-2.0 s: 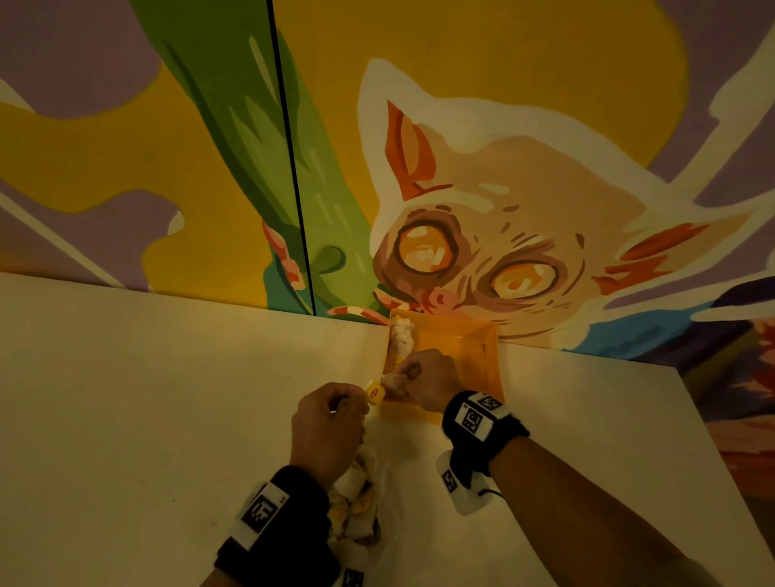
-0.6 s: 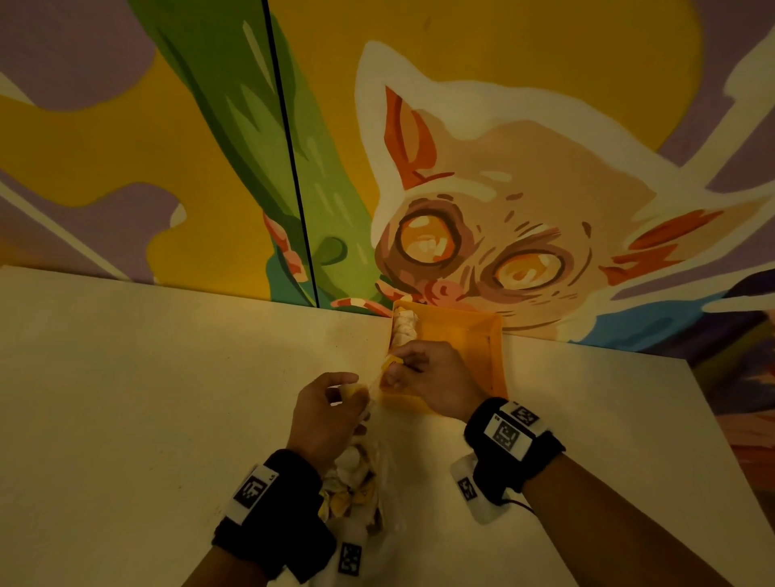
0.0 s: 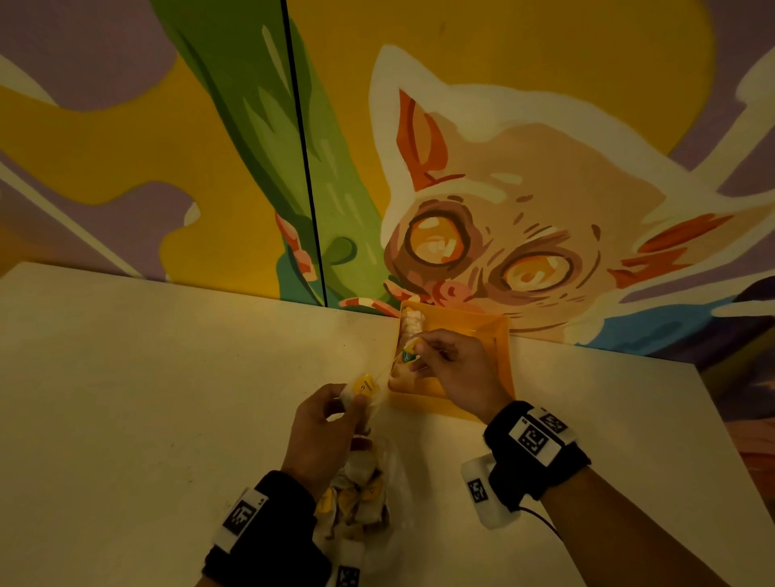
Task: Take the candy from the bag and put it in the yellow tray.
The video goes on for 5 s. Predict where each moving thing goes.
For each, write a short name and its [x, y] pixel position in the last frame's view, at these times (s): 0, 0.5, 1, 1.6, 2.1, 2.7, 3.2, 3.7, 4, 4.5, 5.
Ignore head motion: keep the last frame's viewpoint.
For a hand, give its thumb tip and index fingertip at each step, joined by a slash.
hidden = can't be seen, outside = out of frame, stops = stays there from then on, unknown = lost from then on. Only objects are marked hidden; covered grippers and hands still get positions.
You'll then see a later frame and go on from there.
white sachet with yellow tag: [360, 390] [349, 374] [339, 371] [339, 400] [355, 406] [341, 401] [341, 401] [340, 389] [336, 386] [345, 400] [352, 446]
white sachet with green tag: [403, 374] [402, 377] [403, 375] [402, 399] [357, 483] [352, 476] [358, 459] [354, 464] [348, 464] [357, 465] hidden
left hand: [363, 393]/[366, 399] [350, 377]/[357, 380] [344, 374]/[356, 376] [345, 401]/[350, 405] [359, 411]/[367, 412] [343, 403]/[351, 406] [343, 404]/[351, 405] [341, 392]/[354, 391] [337, 390]/[351, 386] [346, 406]/[355, 409] [362, 445]/[377, 436]
right hand: [418, 346]/[410, 343] [439, 334]/[431, 339] [454, 301]/[444, 305] [412, 384]/[410, 390] [376, 481]/[374, 478] [374, 430]/[363, 436] [395, 431]/[385, 443] [391, 480]/[388, 484] [400, 482]/[401, 488] [410, 433]/[407, 439] [396, 418]/[390, 401]

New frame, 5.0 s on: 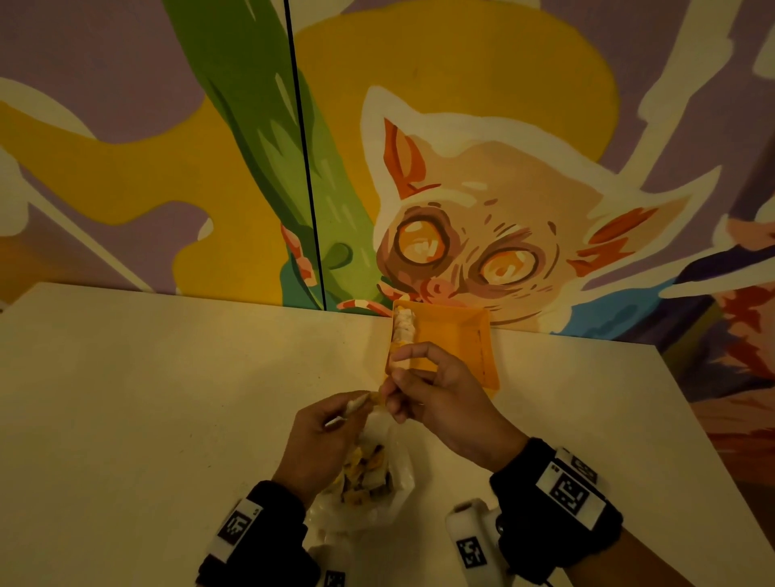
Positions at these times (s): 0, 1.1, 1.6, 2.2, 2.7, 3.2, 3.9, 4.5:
white sachet with yellow tag: [358, 403] [366, 390] [360, 386] [378, 390] [407, 364] [414, 354] [391, 374] [435, 355]
left hand: [367, 403]/[379, 393] [376, 389]/[382, 415] [358, 373]/[371, 390] [368, 388]/[378, 406] [377, 405]/[380, 391] [358, 413]/[368, 415] [377, 386]/[392, 384] [353, 401]/[359, 380]
right hand: [394, 373]/[389, 360] [378, 408]/[372, 394] [371, 410]/[380, 384] [375, 386]/[375, 380] [406, 361]/[404, 355] [413, 353]/[414, 349] [391, 368]/[393, 365] [428, 353]/[427, 350]

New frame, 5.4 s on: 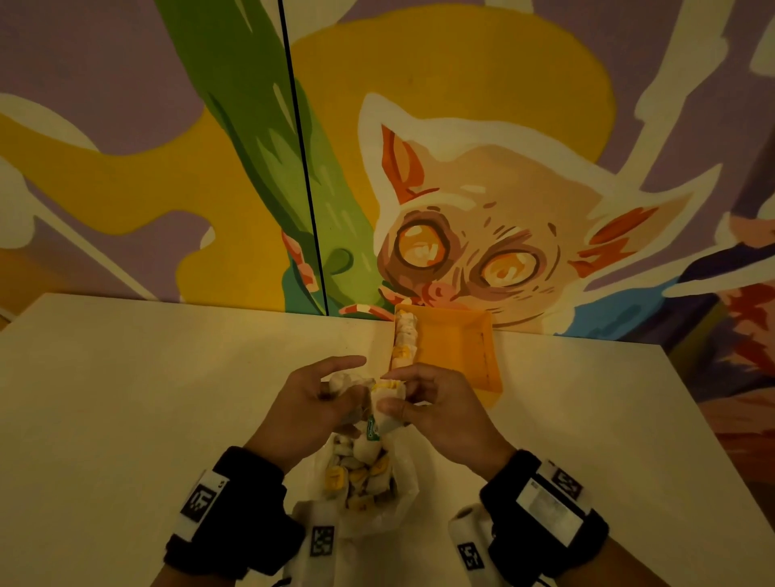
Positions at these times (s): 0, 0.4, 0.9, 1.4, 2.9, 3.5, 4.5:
white sachet with yellow tag: [386, 401] [384, 402] [389, 397] [391, 392] [415, 335] [406, 378] [385, 378]
left hand: [363, 389]/[369, 361] [371, 389]/[379, 355] [365, 390]/[379, 384] [380, 397]/[407, 400] [366, 436]/[377, 440] [356, 388]/[360, 391] [363, 419]/[375, 358]
right hand: [378, 403]/[380, 377] [374, 404]/[380, 390] [380, 406]/[384, 383] [380, 400]/[385, 366] [407, 343]/[403, 308] [396, 386]/[392, 354] [383, 376]/[387, 366]

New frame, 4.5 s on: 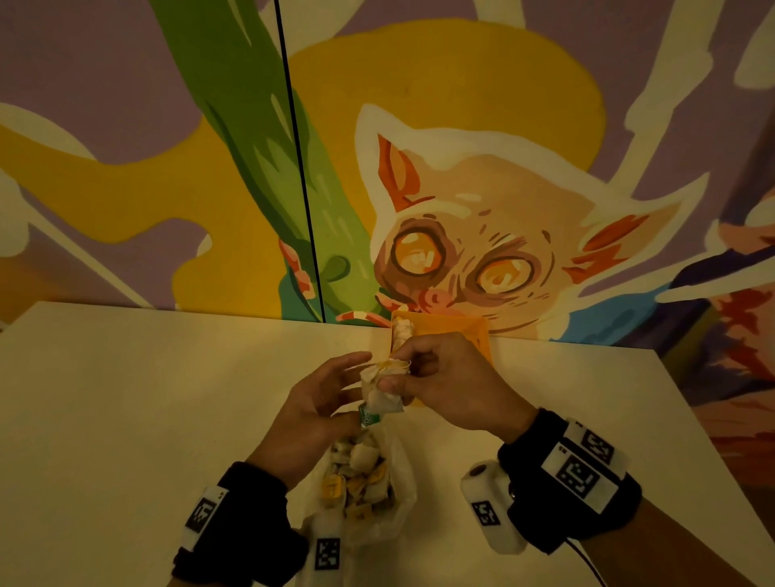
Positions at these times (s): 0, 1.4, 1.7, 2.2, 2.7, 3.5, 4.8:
white sachet with yellow tag: [383, 385] [400, 378] [402, 363] [409, 354] [409, 355] [398, 368] [401, 379]
left hand: [361, 427]/[372, 365] [388, 397]/[402, 378] [403, 390]/[407, 364] [395, 378]/[388, 356] [398, 376]/[397, 357] [358, 418]/[371, 412] [371, 450]/[372, 462]
right hand: [381, 383]/[385, 373] [393, 378]/[399, 349] [393, 371]/[394, 358] [399, 370]/[404, 356] [398, 374]/[397, 361] [396, 377]/[401, 369] [387, 500]/[379, 480]

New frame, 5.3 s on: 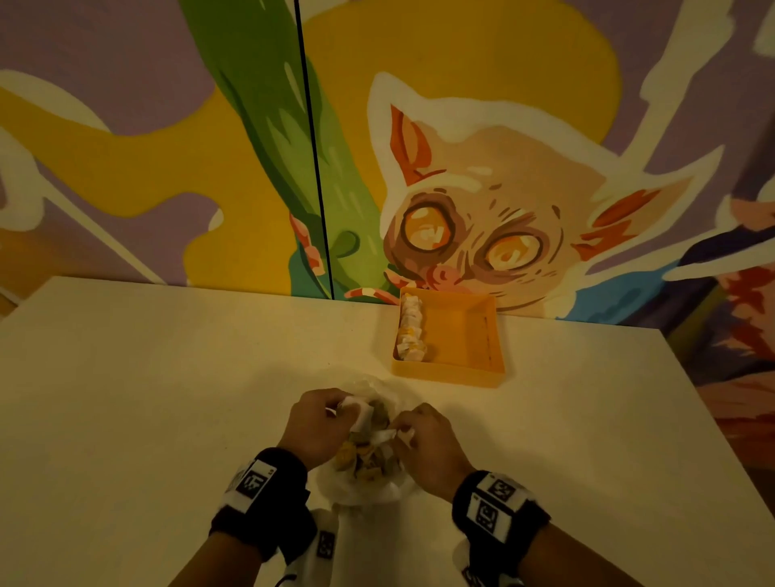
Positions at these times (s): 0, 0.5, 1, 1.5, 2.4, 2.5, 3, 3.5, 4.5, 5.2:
white sachet with yellow tag: [381, 437] [378, 413] [380, 398] [376, 409] [380, 390] [388, 385] [406, 373] [418, 368] [414, 363] [435, 302]
white sachet with yellow tag: [356, 411] [356, 404] [356, 397] [356, 389] [346, 374] [348, 374] [367, 371] [371, 360] [380, 349] [371, 346]
left hand: [357, 405]/[364, 411] [369, 402]/[386, 419] [374, 375]/[397, 389] [382, 386]/[398, 402] [377, 363]/[390, 377] [380, 360]/[397, 375] [406, 376]/[410, 356] [403, 361]/[404, 353] [412, 355]/[412, 363] [394, 347]/[403, 349]
right hand: [391, 433]/[385, 428] [387, 400]/[387, 401] [384, 389]/[387, 397] [380, 391]/[383, 380] [398, 392]/[401, 383] [404, 380]/[412, 375] [410, 368]/[413, 362] [406, 377]/[408, 365] [409, 359]/[404, 346] [443, 294]/[440, 297]

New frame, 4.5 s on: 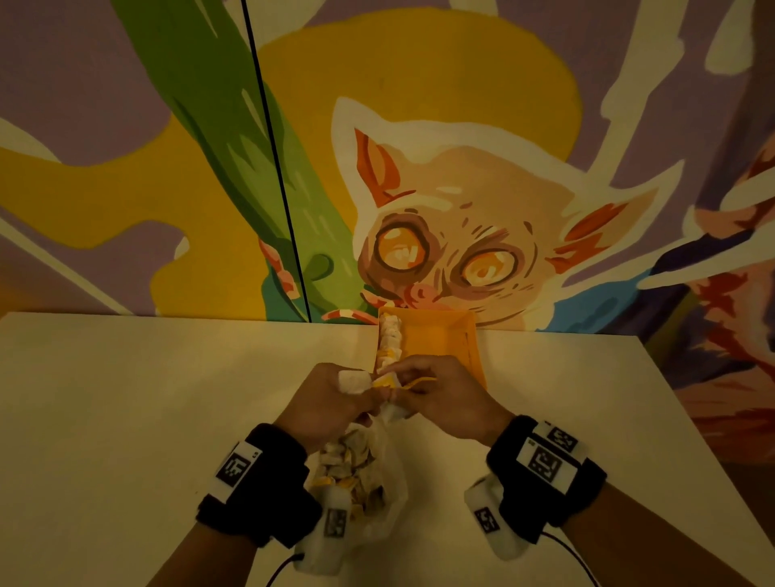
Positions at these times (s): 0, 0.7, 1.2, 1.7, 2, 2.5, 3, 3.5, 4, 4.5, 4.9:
white sachet with yellow tag: [390, 393] [415, 324] [407, 326] stops
white sachet with yellow tag: [354, 381] [347, 374] [348, 370] [350, 372] [360, 381] [370, 390] [381, 392] [388, 389] [404, 375] [412, 332] [409, 330]
white sachet with yellow tag: hidden hidden hidden hidden hidden hidden [370, 390] [377, 386] [347, 392] [356, 375] [347, 382]
left hand: [387, 385]/[388, 394] [371, 374]/[381, 376] [370, 372]/[380, 373] [371, 371]/[380, 372] [364, 369]/[378, 362] [357, 353]/[399, 371] [375, 395]/[388, 386] [382, 391]/[381, 381] [357, 390]/[357, 384] [367, 377]/[365, 360] [347, 368]/[360, 360]
right hand: [384, 389]/[380, 375] [422, 312]/[420, 315] [411, 326]/[416, 321] [416, 321]/[420, 316] [405, 318]/[405, 313] [359, 407]/[367, 383] [389, 383]/[378, 388] [387, 382]/[382, 384] [404, 367]/[407, 370] [418, 327]/[417, 325] [418, 329]/[413, 326]

